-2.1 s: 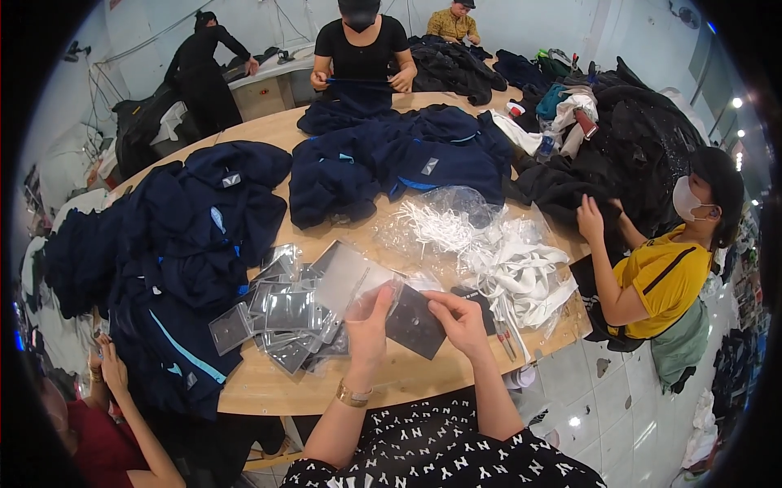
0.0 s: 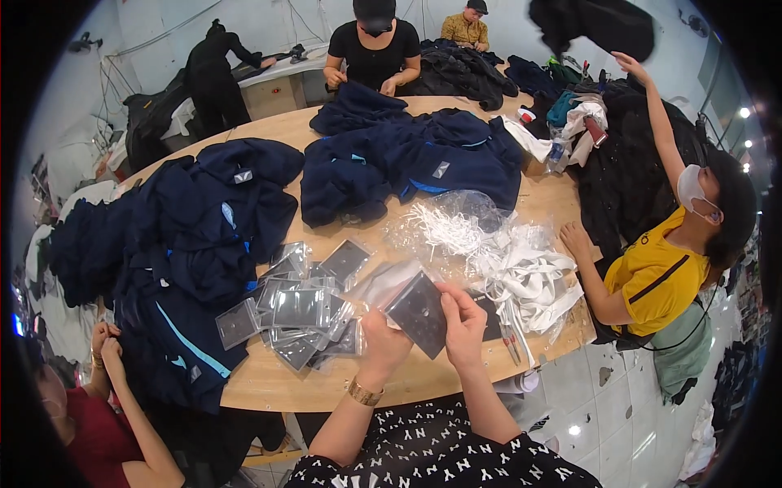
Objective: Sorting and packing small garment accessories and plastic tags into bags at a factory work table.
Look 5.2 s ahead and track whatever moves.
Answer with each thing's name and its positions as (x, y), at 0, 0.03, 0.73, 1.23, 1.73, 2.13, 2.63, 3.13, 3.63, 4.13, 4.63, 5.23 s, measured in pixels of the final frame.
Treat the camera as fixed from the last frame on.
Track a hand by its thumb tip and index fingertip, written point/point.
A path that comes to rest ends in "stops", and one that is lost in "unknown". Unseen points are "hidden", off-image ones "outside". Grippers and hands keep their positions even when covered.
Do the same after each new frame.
black card tag: (419, 315) (420, 314) (421, 324) (430, 320) (426, 320) (435, 311) (426, 316) (412, 322) (398, 315) (416, 313) (429, 314) (404, 312)
clear plastic sleeve: (391, 290) (392, 290) (396, 299) (388, 280) (386, 276) (403, 285) (403, 292) (390, 297) (385, 291) (405, 280) (418, 268) (402, 282)
left hand: (419, 310)/(410, 289) (420, 310)/(410, 289) (422, 323)/(418, 304) (385, 318)/(391, 281) (393, 287)/(405, 278) (415, 318)/(411, 292) (417, 317)/(414, 301) (421, 311)/(413, 288) (396, 309)/(399, 295) (395, 313)/(394, 301) (407, 326)/(407, 322) (423, 337)/(419, 314)
right hand: (446, 297)/(438, 287) (445, 297)/(437, 287) (447, 305)/(440, 296) (458, 300)/(450, 292) (453, 303)/(446, 294) (459, 298)/(451, 288) (452, 302)/(444, 292) (443, 303)/(435, 294) (420, 342)/(424, 304) (412, 365)/(428, 312) (411, 358)/(433, 302) (416, 354)/(418, 306)

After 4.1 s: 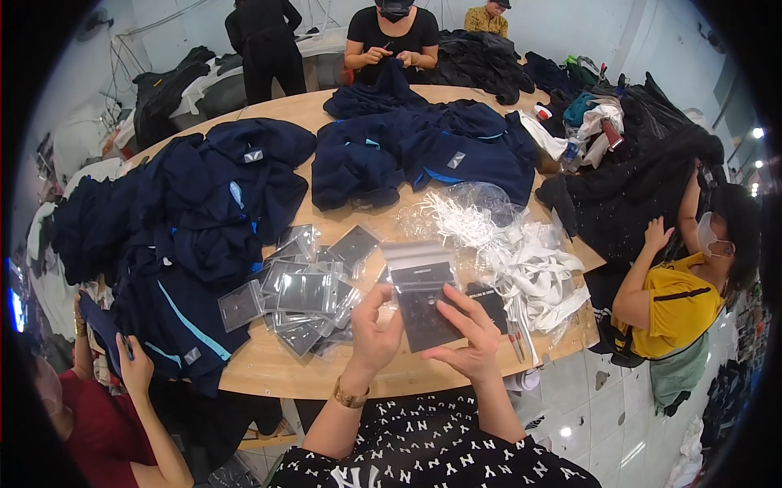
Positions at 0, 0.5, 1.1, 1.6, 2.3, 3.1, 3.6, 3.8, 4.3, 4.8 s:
black card tag: (428, 305) (440, 307) (417, 304) (426, 290) (433, 280) (418, 278) (418, 276) (417, 273) (419, 267) (415, 275)
clear plastic sleeve: (418, 271) (432, 258) (416, 273) (430, 269) (432, 274) (418, 279) (418, 277) (417, 274) (419, 269) (416, 276)
left hand: (405, 304)/(406, 291) (416, 317)/(417, 313) (431, 329)/(429, 306) (432, 329)/(433, 304) (422, 321)/(423, 311) (428, 322)/(429, 310) (423, 313)/(417, 311) (425, 317)/(418, 315) (421, 313)/(416, 312) (424, 319)/(419, 318)
right hand: (419, 358)/(440, 304) (419, 350)/(445, 294) (425, 346)/(430, 298) (430, 334)/(445, 289) (437, 317)/(453, 280) (446, 309)/(451, 292) (451, 301)/(451, 302) (452, 300)/(452, 304) (436, 305)/(432, 300) (454, 297)/(448, 301)

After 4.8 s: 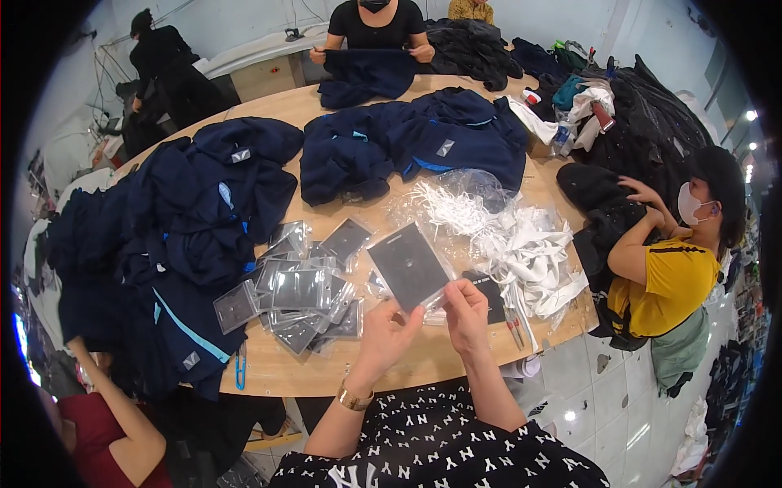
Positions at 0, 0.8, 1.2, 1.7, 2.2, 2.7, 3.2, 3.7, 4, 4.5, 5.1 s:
black card tag: (408, 266) (354, 244) (264, 264) stops
clear plastic sleeve: (409, 267) (356, 246) (264, 264) stops
clear plastic sleeve: hidden (427, 283) (427, 283) (429, 286) (412, 288) (408, 287) (406, 285) (404, 287) (390, 289) (414, 291) (402, 278)
left hand: (421, 309)/(416, 309) (369, 289)/(371, 301) (330, 287)/(347, 295) (406, 296)/(408, 305) (416, 296)/(410, 305) (414, 291)/(413, 298) (409, 296)/(414, 296) (412, 299)/(414, 305) (412, 298)/(411, 304) (424, 309)/(419, 313) (412, 299)/(405, 299)
right hand: (450, 287)/(444, 291) (447, 288)/(441, 282) (423, 314)/(426, 290) (437, 291)/(430, 290) (428, 302)/(415, 299) (423, 308)/(419, 297) (423, 302)/(420, 297) (426, 304)/(425, 303) (427, 300)/(428, 296) (445, 293)/(445, 288) (424, 306)/(422, 290)

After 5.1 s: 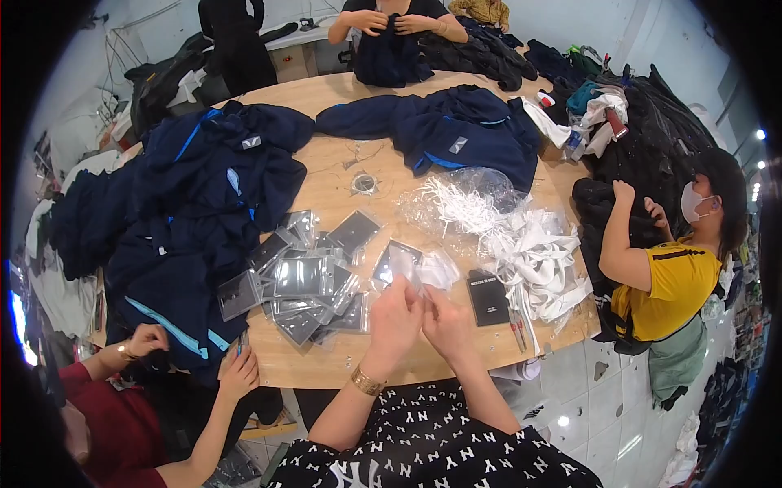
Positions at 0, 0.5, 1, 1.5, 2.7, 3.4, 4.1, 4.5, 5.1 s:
clear plastic sleeve: (408, 273) (438, 273) (420, 277) (382, 276) (390, 275) (381, 271) (376, 264) (378, 254) (377, 247)
black card tag: (489, 300) (489, 300) (489, 300) (483, 292) (479, 263) (463, 299) (434, 314) (433, 308) (428, 299)
left hand: (418, 296)/(411, 295) (428, 301)/(414, 305) (397, 277)/(410, 279) (373, 272)/(382, 268) (381, 275)/(391, 269) (373, 269)/(384, 269) (408, 277)/(411, 274) (411, 267)/(416, 264) (414, 256)/(418, 255)
right hand: (430, 303)/(428, 286) (444, 285)/(439, 281) (431, 296)/(428, 287) (462, 302)/(484, 282) (488, 278)/(501, 260) (481, 286)/(482, 268) (450, 295)/(446, 279) (447, 291)/(441, 277) (443, 280)/(437, 269)

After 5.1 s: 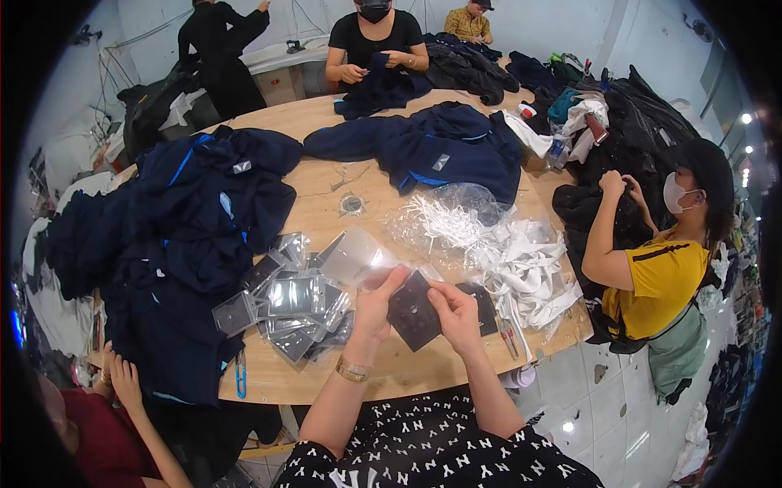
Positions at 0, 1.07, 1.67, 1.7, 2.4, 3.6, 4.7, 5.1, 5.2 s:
clear plastic sleeve: (365, 265) (375, 255) (367, 258) (367, 257) (388, 246) (384, 281) (384, 270) (382, 266) (379, 264)
black card tag: (414, 311) (420, 305) (420, 304) (420, 305) (420, 310) (417, 323) (415, 312) (400, 317) (399, 318)
left hand: (400, 271)/(404, 270) (411, 270)/(414, 263) (409, 265)/(412, 267) (411, 266)/(413, 268) (414, 300)/(406, 272) (419, 322)/(414, 298) (395, 307)/(404, 297) (413, 321)/(409, 299) (408, 320)/(408, 300)
right hand: (430, 293)/(424, 283) (432, 286)/(428, 276) (433, 288)/(428, 277) (433, 287)/(429, 277) (438, 284)/(436, 265) (429, 300)/(426, 277) (425, 348)/(424, 296) (417, 353)/(415, 320) (415, 356)/(413, 323)

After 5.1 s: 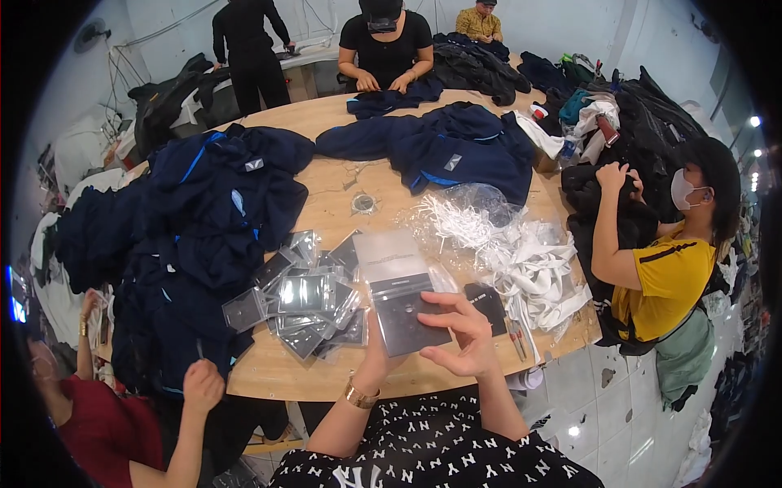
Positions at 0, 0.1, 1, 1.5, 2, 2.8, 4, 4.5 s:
clear plastic sleeve: (392, 264) (389, 262) (405, 279) (411, 285) (404, 271) (403, 270) (397, 274) (411, 276)
black card tag: (409, 315) (409, 317) (415, 315) (413, 309) (416, 304) (406, 286) (397, 273) (411, 275)
left hand: (422, 319)/(419, 298) (418, 319)/(417, 298) (418, 322)/(419, 305) (393, 310)/(402, 303) (407, 314)/(411, 303) (420, 322)/(421, 305) (414, 316)/(414, 306) (416, 320)/(415, 319)
right hand: (425, 351)/(424, 318) (423, 354)/(422, 321) (432, 345)/(440, 296) (412, 350)/(425, 306) (414, 341)/(428, 305) (426, 322)/(425, 302) (436, 306)/(435, 306) (431, 309)/(432, 310)

